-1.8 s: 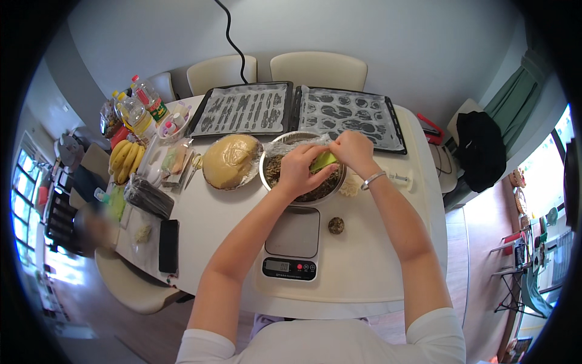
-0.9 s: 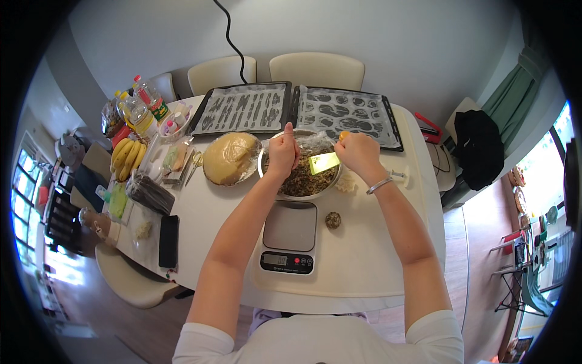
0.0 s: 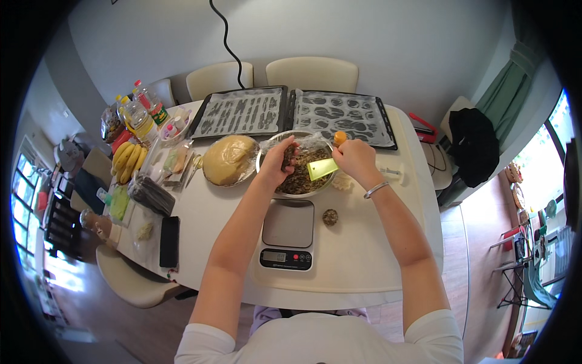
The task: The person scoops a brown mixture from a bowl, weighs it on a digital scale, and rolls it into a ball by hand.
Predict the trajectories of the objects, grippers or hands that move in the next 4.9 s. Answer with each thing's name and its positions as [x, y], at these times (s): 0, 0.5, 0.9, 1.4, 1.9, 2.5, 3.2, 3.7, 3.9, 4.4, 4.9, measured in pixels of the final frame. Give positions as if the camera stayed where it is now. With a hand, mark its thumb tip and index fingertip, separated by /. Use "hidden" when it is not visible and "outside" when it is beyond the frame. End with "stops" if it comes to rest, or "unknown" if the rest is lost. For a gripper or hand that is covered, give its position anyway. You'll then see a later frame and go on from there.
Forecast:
green silicone spatula: [324, 167] [321, 169] [318, 171] [321, 170] [311, 168] [306, 177] [303, 179] [312, 161] [310, 153] [326, 155] [325, 163]
left hand: [291, 138]/[295, 145] [291, 133]/[291, 153] [282, 137]/[290, 151] [291, 146]/[294, 148] [294, 160]/[292, 161] [298, 166]/[298, 164] [298, 166]/[295, 165] [307, 156]/[301, 154] [305, 141]/[302, 146] [290, 130]/[296, 144] [293, 134]/[301, 148]
right hand: [336, 150]/[344, 158] [331, 149]/[340, 157] [327, 151]/[336, 157] [329, 151]/[339, 157] [313, 146]/[323, 150] [306, 158]/[313, 162] [304, 163]/[311, 167] [311, 150]/[318, 153] [317, 140]/[323, 143] [341, 136]/[346, 142] [338, 144]/[345, 150]

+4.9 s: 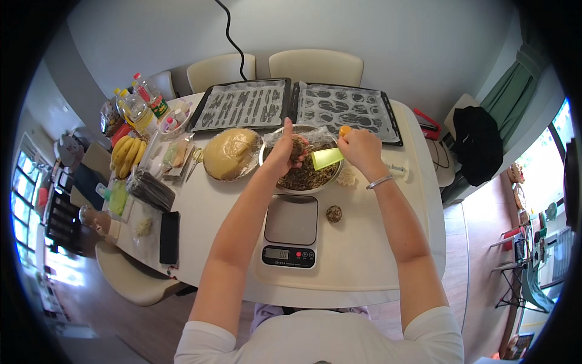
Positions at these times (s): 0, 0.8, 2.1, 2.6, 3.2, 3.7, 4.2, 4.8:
ball of brown filling: [296, 149] [297, 152] [291, 150] [291, 147] [281, 152] [285, 146] [288, 152] [286, 163]
left hand: [296, 127]/[304, 142] [304, 134]/[307, 135] [293, 128]/[290, 137] [285, 131]/[293, 138] [275, 132]/[276, 142] [278, 131]/[286, 133] [287, 130]/[288, 136] [296, 167]/[293, 156]
right hand: [343, 139]/[349, 145] [345, 139]/[352, 150] [340, 144]/[346, 155] [341, 143]/[348, 152] [338, 150]/[344, 158] [336, 151]/[341, 158] [337, 151]/[341, 158] [334, 158]/[339, 162]

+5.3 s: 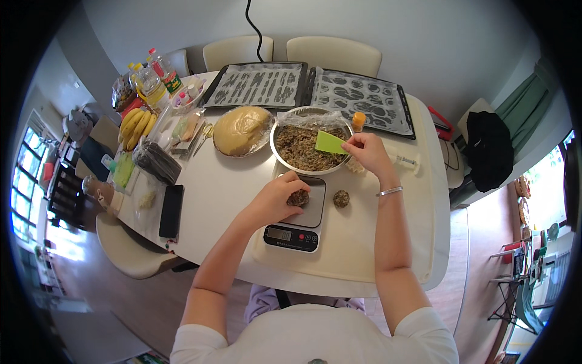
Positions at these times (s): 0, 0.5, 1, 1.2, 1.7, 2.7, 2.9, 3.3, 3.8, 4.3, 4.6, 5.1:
green silicone spatula: [333, 144] [331, 145] [333, 144] [334, 143] [339, 134] [322, 127] [323, 129] [325, 131] [318, 133] [335, 133] [334, 132] [338, 140]
ball of brown filling: [298, 197] [296, 199] [296, 199] [296, 199] [298, 189] [299, 145] [299, 147] [298, 145] [299, 149] [300, 149] [303, 151] [297, 196]
left hand: [301, 211]/[306, 191] [302, 157]/[297, 143] [307, 149]/[303, 137] [308, 163]/[305, 150] [302, 200]/[302, 180] [310, 150]/[307, 135] [310, 152]/[307, 137] [308, 150]/[306, 135] [308, 153]/[305, 138] [309, 155]/[304, 139] [311, 159]/[309, 138] [305, 209]/[308, 187]
right hand: [344, 146]/[348, 149] [346, 144]/[350, 147] [347, 143]/[352, 147] [347, 142]/[352, 147] [351, 140]/[354, 142] [332, 158]/[329, 155] [334, 155]/[331, 153] [334, 159]/[331, 157] [323, 161]/[322, 157] [340, 146]/[342, 144] [335, 144]/[337, 142] [348, 143]/[350, 142]

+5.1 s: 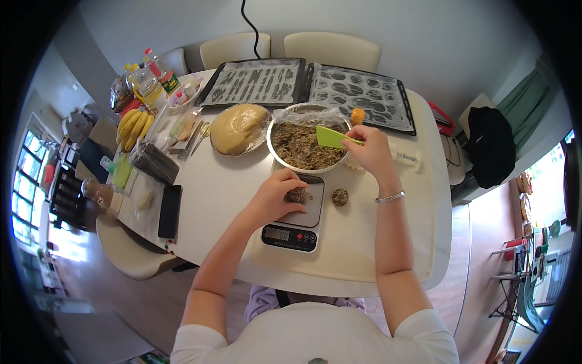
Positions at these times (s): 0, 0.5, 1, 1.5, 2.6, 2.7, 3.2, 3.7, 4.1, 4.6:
ball of brown filling: [296, 195] [296, 196] [296, 196] [296, 196] [286, 165] [290, 167] [296, 169] [297, 155] [312, 141] [309, 136]
left hand: [304, 208]/[306, 186] [299, 151]/[298, 143] [301, 133]/[302, 130] [304, 148]/[303, 143] [301, 171]/[294, 148] [304, 174]/[296, 149] [310, 181]/[305, 155] [306, 155]/[310, 144] [313, 118]/[317, 123] [296, 105]/[303, 125]
right hand: [346, 141]/[348, 139] [348, 139]/[351, 137] [348, 139]/[351, 139] [344, 139]/[349, 139] [315, 197]/[330, 198] [316, 195]/[329, 196] [315, 169]/[325, 174] [317, 140]/[326, 148] [357, 110]/[352, 124] [342, 115]/[340, 127]

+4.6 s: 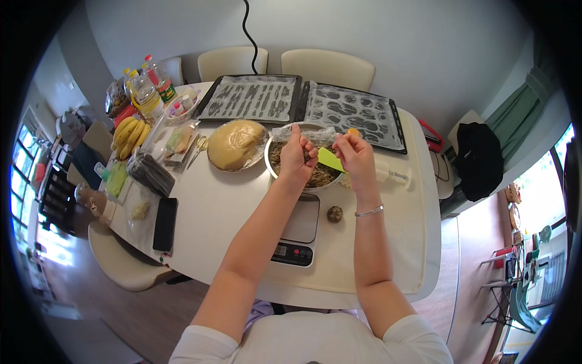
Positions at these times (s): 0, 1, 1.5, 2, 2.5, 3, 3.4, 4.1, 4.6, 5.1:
ball of brown filling: [306, 155] [309, 153] [307, 149] [297, 158] [309, 156] [299, 159] [313, 150] [304, 152] [325, 140] [321, 143]
left hand: [293, 123]/[299, 143] [302, 137]/[316, 131] [289, 134]/[310, 129] [284, 129]/[291, 146] [295, 131]/[314, 139] [287, 128]/[302, 147] [295, 129]/[316, 137] [289, 123]/[310, 137] [294, 138]/[297, 133] [300, 138]/[306, 135]
right hand: [338, 135]/[336, 147] [331, 137]/[327, 141] [304, 161]/[306, 139] [324, 143]/[327, 135] [311, 167]/[307, 142] [309, 175]/[305, 142] [304, 165]/[309, 140] [309, 163]/[308, 143] [322, 147]/[331, 131] [317, 151]/[327, 136]

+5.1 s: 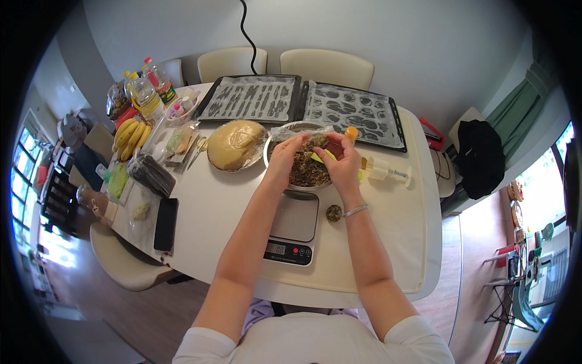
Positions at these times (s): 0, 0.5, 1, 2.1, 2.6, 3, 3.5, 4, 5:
ball of brown filling: [319, 142] [289, 151] [297, 156] [294, 162] [287, 163] [293, 164] [307, 167] [358, 219] [360, 210]
left hand: [299, 137]/[305, 134] [278, 123]/[291, 139] [284, 125]/[311, 125] [261, 139]/[294, 127] [241, 143]/[265, 128] [261, 145]/[291, 135] [273, 143]/[306, 135] [259, 137]/[284, 130] [287, 147]/[291, 147]
right hand: [316, 150]/[325, 135] [324, 150]/[325, 131] [324, 133]/[325, 119] [305, 135]/[287, 130] [271, 150]/[267, 160] [294, 136]/[285, 154] [310, 174]/[303, 155] [357, 228]/[359, 211] [342, 162]/[345, 161]

